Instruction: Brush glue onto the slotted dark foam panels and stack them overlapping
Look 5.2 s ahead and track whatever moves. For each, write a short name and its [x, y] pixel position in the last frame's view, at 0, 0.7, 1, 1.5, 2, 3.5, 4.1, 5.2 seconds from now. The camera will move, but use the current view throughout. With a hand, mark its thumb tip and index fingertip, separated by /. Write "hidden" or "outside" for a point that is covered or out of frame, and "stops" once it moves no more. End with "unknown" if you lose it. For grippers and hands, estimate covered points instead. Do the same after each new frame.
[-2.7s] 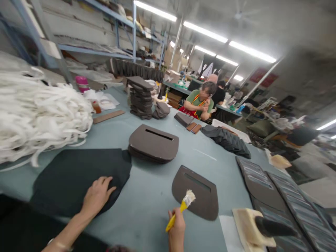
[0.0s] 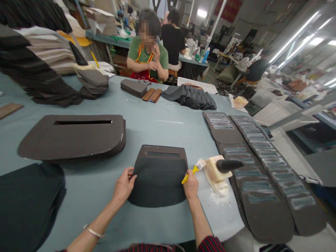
yellow-handled glue brush: [193, 172] [194, 172] [196, 171] [126, 136] [7, 109] [10, 162] [61, 124] [94, 114]
dark green fabric piece: [159, 182] [160, 180] [162, 180] [167, 178] stops
left hand: [135, 175]/[133, 170] [135, 173]/[131, 170] [134, 172]/[131, 169] [65, 159]/[66, 150] [56, 156]/[58, 146] outside/[14, 133] [41, 143]/[49, 136] [49, 146]/[54, 137]
right hand: [188, 176]/[186, 174] [188, 174]/[187, 174] [186, 172]/[189, 170] [117, 137]/[126, 132] outside/[7, 110] [6, 163]/[11, 161] [54, 122]/[63, 123] [92, 111]/[95, 115]

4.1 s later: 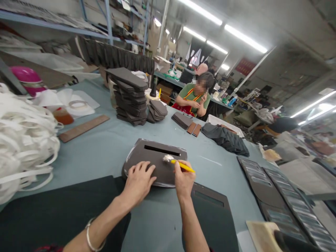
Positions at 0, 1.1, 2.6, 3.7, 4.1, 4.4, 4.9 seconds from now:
yellow-handled glue brush: [178, 165] [187, 155] [202, 172] [194, 180] [228, 229] outside outside
slotted dark foam panel: [156, 161] [156, 161] [155, 162] [137, 176] [159, 201] [205, 230] [205, 230]
left hand: [153, 173]/[155, 166] [155, 176]/[155, 167] [191, 162]/[183, 164] [129, 218]/[138, 168] unknown
right hand: [177, 163]/[176, 162] [187, 153]/[185, 154] [197, 171]/[193, 168] [184, 184]/[187, 184] [226, 228]/[223, 228] [250, 251]/outside outside

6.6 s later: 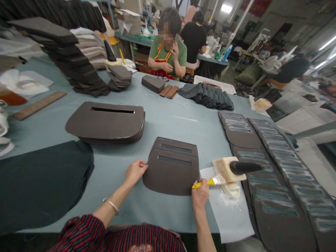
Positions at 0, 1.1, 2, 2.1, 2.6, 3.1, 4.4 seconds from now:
yellow-handled glue brush: [207, 183] [207, 183] [206, 182] [206, 181] [206, 182] [204, 174] [202, 164]
left hand: [146, 166]/[145, 166] [148, 166]/[146, 166] [148, 165]/[145, 163] [148, 165]/[145, 163] [147, 165]/[144, 163] [150, 163]/[149, 161] [153, 163]/[154, 157]
right hand: [198, 181]/[199, 182] [199, 182]/[199, 182] [199, 183]/[199, 182] [199, 182]/[198, 181] [198, 182]/[199, 181] [198, 175]/[196, 173] [193, 162]/[194, 161]

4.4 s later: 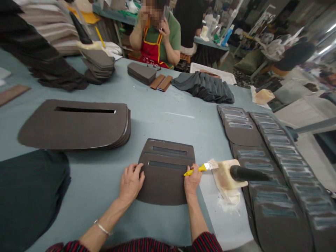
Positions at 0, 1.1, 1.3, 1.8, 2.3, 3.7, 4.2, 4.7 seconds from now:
yellow-handled glue brush: [200, 169] [175, 181] [149, 185] [128, 189] [188, 200] [203, 170] [202, 171] [200, 153]
dark green fabric piece: [27, 196] outside outside [94, 215] [141, 206] [160, 200] [160, 201] [165, 177]
right hand: [189, 167]/[190, 165] [165, 184]/[164, 181] [136, 195]/[138, 189] [117, 209]/[111, 202] [178, 208]/[172, 204] [193, 175]/[194, 172] [192, 176]/[194, 173] [192, 156]/[192, 155]

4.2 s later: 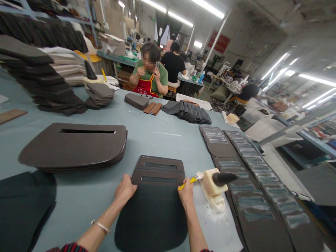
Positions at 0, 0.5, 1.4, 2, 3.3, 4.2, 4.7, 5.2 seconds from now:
yellow-handled glue brush: [191, 181] [188, 165] [167, 156] [1, 134] [91, 144] [112, 160] [75, 128] [100, 126]
dark green fabric piece: [153, 217] [158, 194] [169, 184] stops
left hand: [135, 184]/[131, 179] [142, 167]/[137, 161] [104, 180]/[111, 179] [67, 170]/[66, 156] [36, 153]/[51, 148] [33, 140]/[49, 141] [49, 147]/[55, 139] [47, 147]/[55, 140]
right hand: [182, 187]/[183, 184] [181, 169]/[181, 167] [163, 156]/[167, 152] outside/[9, 131] [84, 143]/[91, 147] [107, 159]/[111, 159] [69, 125]/[78, 127] [96, 123]/[99, 127]

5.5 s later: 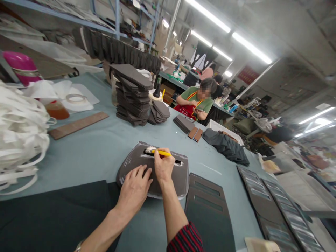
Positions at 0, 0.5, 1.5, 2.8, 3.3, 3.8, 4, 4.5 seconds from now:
yellow-handled glue brush: [158, 152] [183, 160] [202, 185] [192, 194] outside outside outside outside
slotted dark foam panel: [153, 170] [153, 170] [153, 170] hidden [179, 233] outside [213, 246] [206, 242]
left hand: [150, 179]/[152, 169] [150, 179]/[153, 170] [169, 179]/[170, 175] unknown
right hand: [162, 151]/[160, 152] [183, 158]/[181, 159] [201, 180]/[196, 179] [182, 195]/[183, 191] outside outside outside outside

